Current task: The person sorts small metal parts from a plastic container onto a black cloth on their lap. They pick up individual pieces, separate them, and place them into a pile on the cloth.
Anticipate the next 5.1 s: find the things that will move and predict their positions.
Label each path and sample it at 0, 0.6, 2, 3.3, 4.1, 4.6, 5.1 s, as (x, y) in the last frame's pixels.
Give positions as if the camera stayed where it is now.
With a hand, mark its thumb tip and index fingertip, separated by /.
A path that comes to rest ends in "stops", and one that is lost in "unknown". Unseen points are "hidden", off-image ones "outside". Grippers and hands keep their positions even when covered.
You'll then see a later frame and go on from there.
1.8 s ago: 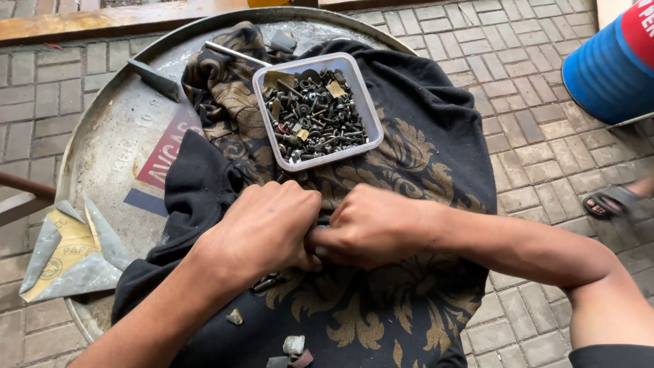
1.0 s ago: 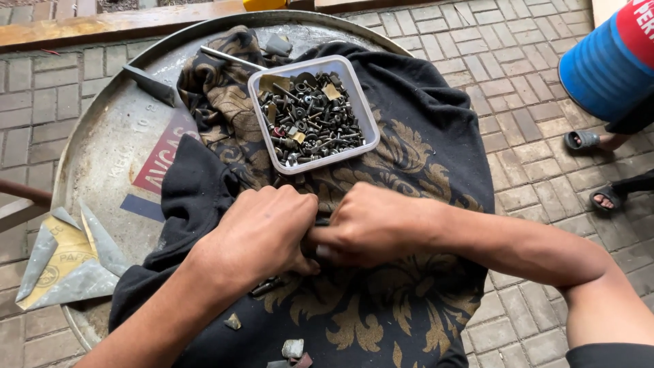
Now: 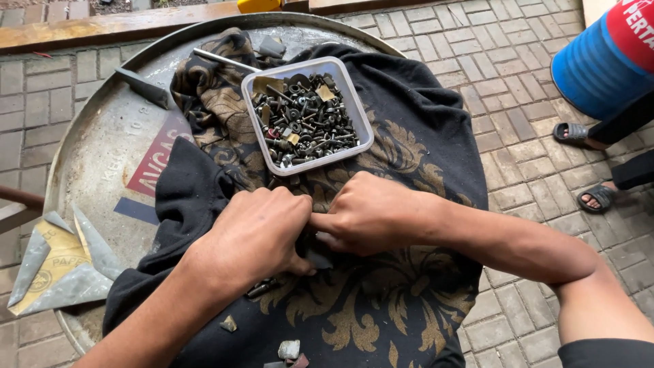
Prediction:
small gray piece of sandpaper: (317, 254) (308, 245) (308, 239) (307, 248) (309, 255) stops
left hand: (309, 267)/(292, 229) (303, 265)/(289, 231) (304, 268)/(296, 227) (305, 268)/(296, 226) (304, 269)/(301, 230) (306, 268)/(300, 230) (307, 264)/(303, 220)
right hand: (321, 234)/(327, 227) (328, 263)/(335, 252) (311, 256)/(325, 250) (323, 254)/(331, 253) (318, 248)/(329, 242) (316, 245)/(328, 235) (321, 237)/(328, 232)

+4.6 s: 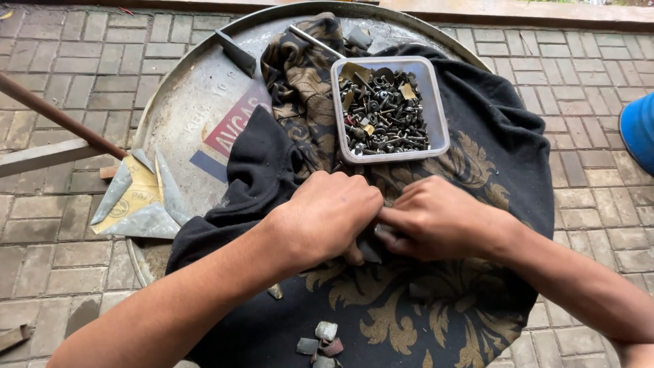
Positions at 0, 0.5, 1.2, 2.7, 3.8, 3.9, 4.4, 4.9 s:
small gray piece of sandpaper: (369, 247) (369, 246) (371, 247) (368, 236) (367, 233) (370, 246) stops
left hand: (357, 257)/(358, 219) (357, 253)/(363, 210) (357, 258)/(359, 210) (355, 264)/(361, 207) (356, 254)/(361, 209) (355, 257)/(363, 207) (353, 259)/(364, 209) (354, 261)/(360, 214)
right hand: (376, 236)/(389, 230) (382, 230)/(390, 227) (382, 222)/(395, 221) (369, 239)/(390, 245) (376, 253)/(383, 254) (378, 230)/(395, 230) (376, 231)/(393, 234) (375, 231)/(391, 239)

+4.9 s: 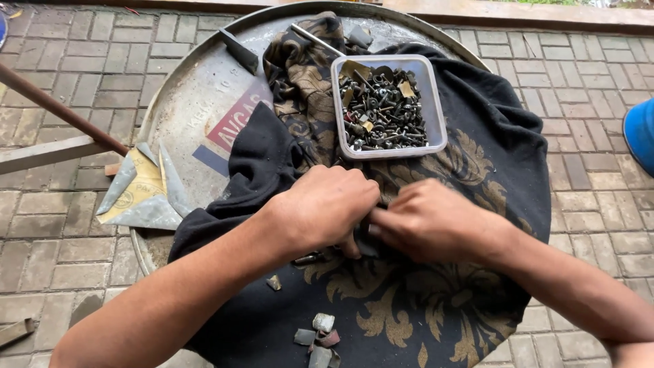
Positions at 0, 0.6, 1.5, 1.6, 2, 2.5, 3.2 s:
right hand: (372, 226)/(388, 234) (380, 221)/(390, 220) (374, 222)/(388, 228) (372, 234)/(385, 239) (369, 222)/(388, 228) (370, 241)/(385, 245) (370, 247)/(389, 247)

